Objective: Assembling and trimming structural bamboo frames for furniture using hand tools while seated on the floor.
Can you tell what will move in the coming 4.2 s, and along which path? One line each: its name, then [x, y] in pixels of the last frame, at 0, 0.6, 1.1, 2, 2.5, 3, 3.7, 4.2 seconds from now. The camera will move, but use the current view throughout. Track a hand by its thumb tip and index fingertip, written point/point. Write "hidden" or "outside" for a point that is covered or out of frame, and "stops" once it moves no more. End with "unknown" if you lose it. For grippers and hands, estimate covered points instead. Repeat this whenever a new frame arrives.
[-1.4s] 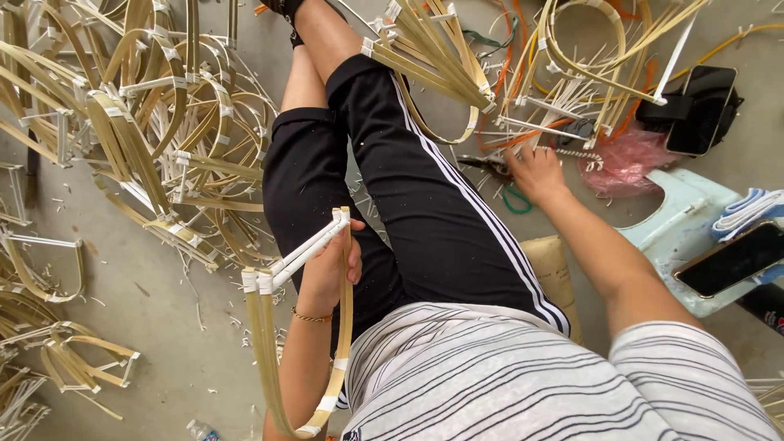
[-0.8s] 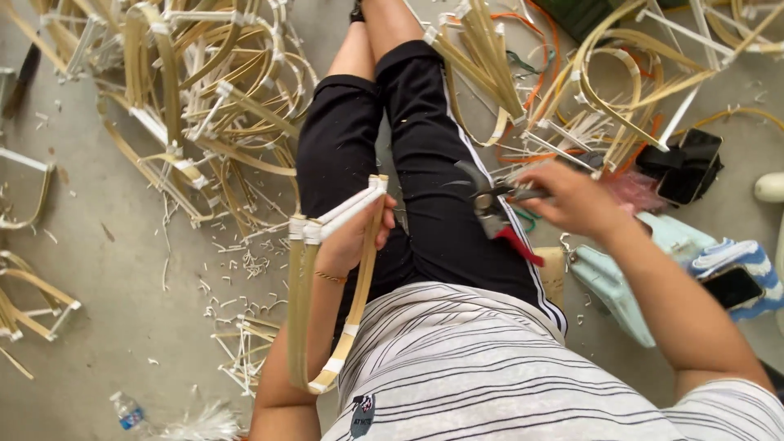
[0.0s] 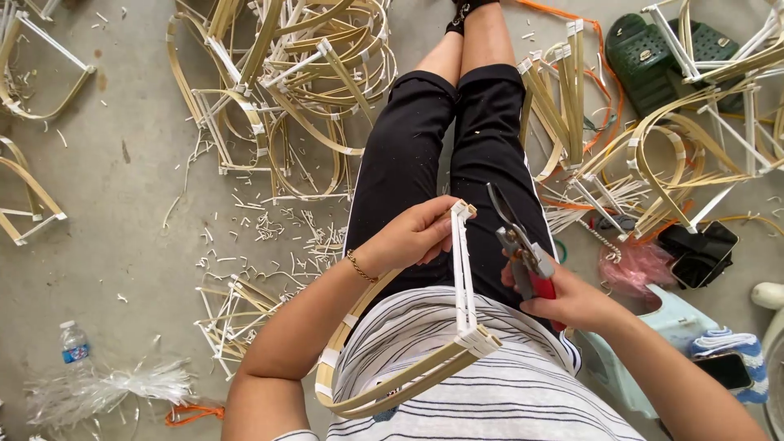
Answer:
U-shaped bamboo frame with white crossbar: [410, 325] [415, 323] [397, 289] [418, 287] [416, 301] [418, 318] [424, 308] [434, 201]
red-handled pruning shears: [522, 251] [506, 253] [489, 232] [508, 169] [523, 237] [510, 245] [495, 239] [587, 233]
left hand: [456, 219]/[474, 215] [462, 228]/[475, 231] [451, 214]/[465, 218] [436, 232]/[449, 216] [456, 203]/[458, 217] [463, 217]/[461, 237] [458, 213]/[455, 235] [414, 148]/[426, 142]
right hand: [524, 310]/[507, 259] [519, 305]/[503, 237] [501, 272]/[496, 240] [485, 226]/[478, 191] [523, 278]/[527, 246] [523, 294]/[511, 230] [501, 272]/[502, 247] [584, 265]/[604, 267]

